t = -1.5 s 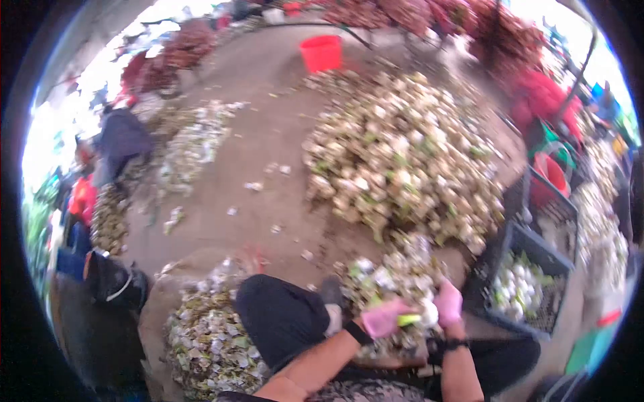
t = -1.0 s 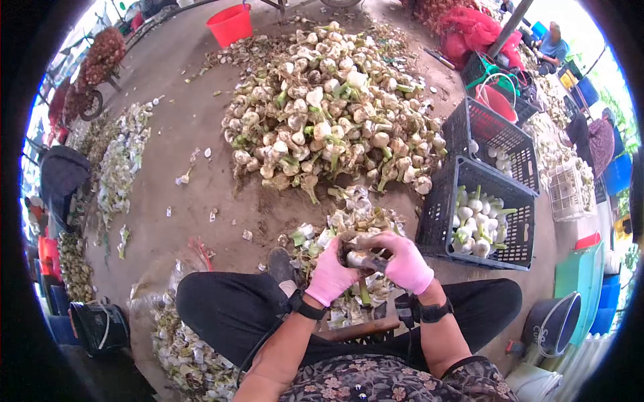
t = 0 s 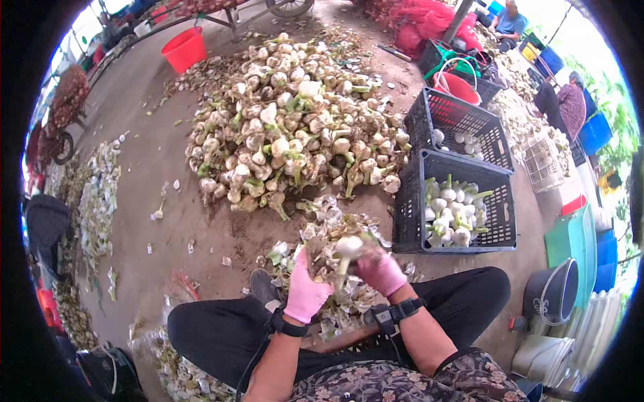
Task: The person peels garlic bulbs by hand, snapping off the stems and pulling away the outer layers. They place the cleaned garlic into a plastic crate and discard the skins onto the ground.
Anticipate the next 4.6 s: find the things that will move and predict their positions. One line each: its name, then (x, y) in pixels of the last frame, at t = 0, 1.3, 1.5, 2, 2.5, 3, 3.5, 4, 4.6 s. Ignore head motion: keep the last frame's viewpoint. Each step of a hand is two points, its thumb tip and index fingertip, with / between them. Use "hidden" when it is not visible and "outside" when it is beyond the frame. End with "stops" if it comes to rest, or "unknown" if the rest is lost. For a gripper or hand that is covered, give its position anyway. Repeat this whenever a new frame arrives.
garlic bulb with green stem: hidden (306, 246) (307, 250) (321, 265) (321, 261) (317, 263) (317, 259) (309, 257) (307, 260)
left hand: (341, 279)/(322, 244) (316, 245)/(310, 237) (313, 259)/(304, 240) (328, 278)/(311, 246) (334, 277)/(314, 243) (330, 277)/(309, 244) (330, 275)/(307, 245) (282, 253)/(306, 244) (301, 262)/(309, 248)
right hand: (358, 259)/(352, 243) (327, 253)/(309, 231) (333, 244)/(328, 227) (322, 245)/(319, 233) (329, 247)/(324, 232) (323, 251)/(321, 234) (338, 254)/(330, 233) (348, 255)/(337, 235) (339, 260)/(328, 248)

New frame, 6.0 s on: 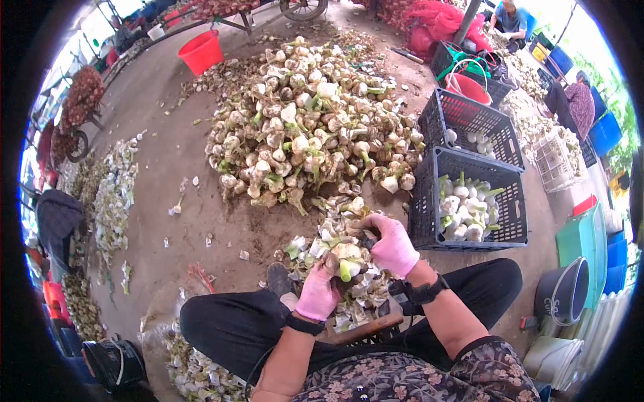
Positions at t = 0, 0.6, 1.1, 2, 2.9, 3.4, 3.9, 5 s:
garlic bulb with green stem: (345, 258) (333, 252) (334, 254) (343, 252) (350, 268) (347, 257) hidden hidden
small peeling knife: (368, 237) (357, 244) (347, 249) hidden (360, 246) hidden hidden hidden
left hand: (329, 256)/(344, 245) (324, 256)/(332, 244) (327, 256)/(335, 245) (338, 263)/(340, 244) (347, 273)/(347, 254) (353, 271)/(341, 246) (343, 257)/(333, 242) (340, 255)/(324, 229)
right hand: (362, 238)/(358, 228) (363, 257)/(349, 244) (354, 243)/(352, 237) (371, 239)/(362, 228) (363, 242)/(358, 236) (358, 256)/(351, 237) (441, 196)/(430, 190) (353, 218)/(348, 212)

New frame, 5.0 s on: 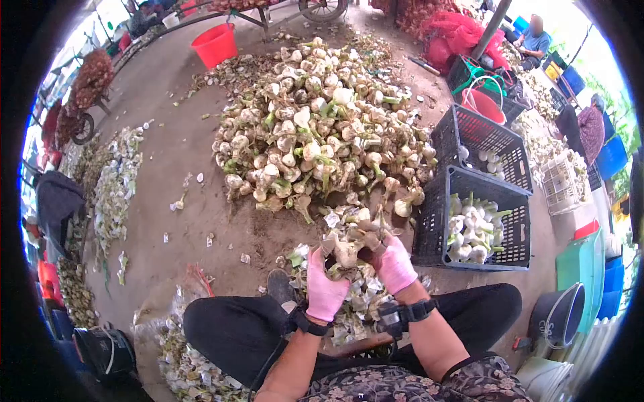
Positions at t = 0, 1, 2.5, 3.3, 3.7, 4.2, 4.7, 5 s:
garlic bulb with long green stem: (346, 250) (346, 261) (347, 277) (335, 277) (343, 274) (325, 272) (353, 273) hidden
small peeling knife: hidden (374, 263) (363, 278) (365, 270) (362, 272) hidden hidden hidden
left hand: (348, 273)/(333, 245) (338, 273)/(330, 256) (360, 288)/(346, 255) (323, 270)/(325, 250) (351, 281)/(345, 262) (300, 261)/(310, 251) (332, 267)/(329, 254) (323, 263)/(313, 250)
right hand: (365, 238)/(359, 229) (367, 263)/(365, 244) (371, 277)/(365, 261) (367, 277)/(360, 262) (366, 281)/(359, 268) (363, 306)/(356, 295) (351, 283)/(353, 262) (440, 227)/(437, 218)

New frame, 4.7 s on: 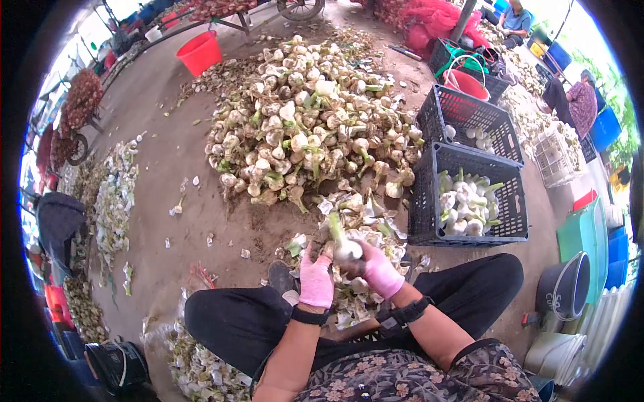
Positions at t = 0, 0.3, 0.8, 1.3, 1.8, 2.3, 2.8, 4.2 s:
large garlic bulb with green stem: hidden hidden hidden (334, 234) (333, 247) (339, 243) (340, 242) (344, 251)
small peeling knife: hidden hidden hidden hidden (351, 236) (358, 234) (365, 233) (368, 243)
left hand: (324, 246)/(321, 235) (317, 244)/(307, 233) (337, 242)/(332, 234) (344, 252)/(323, 226) (336, 265)/(321, 235) (349, 264)/(329, 233) (321, 245)/(338, 233) (342, 265)/(339, 240)
right hand: (344, 259)/(345, 240) (429, 200)/(425, 192) (354, 211)/(353, 198) (344, 230)/(340, 221) (334, 239)/(331, 224) (350, 236)/(348, 219) (357, 234)/(352, 216) (366, 243)/(356, 232)

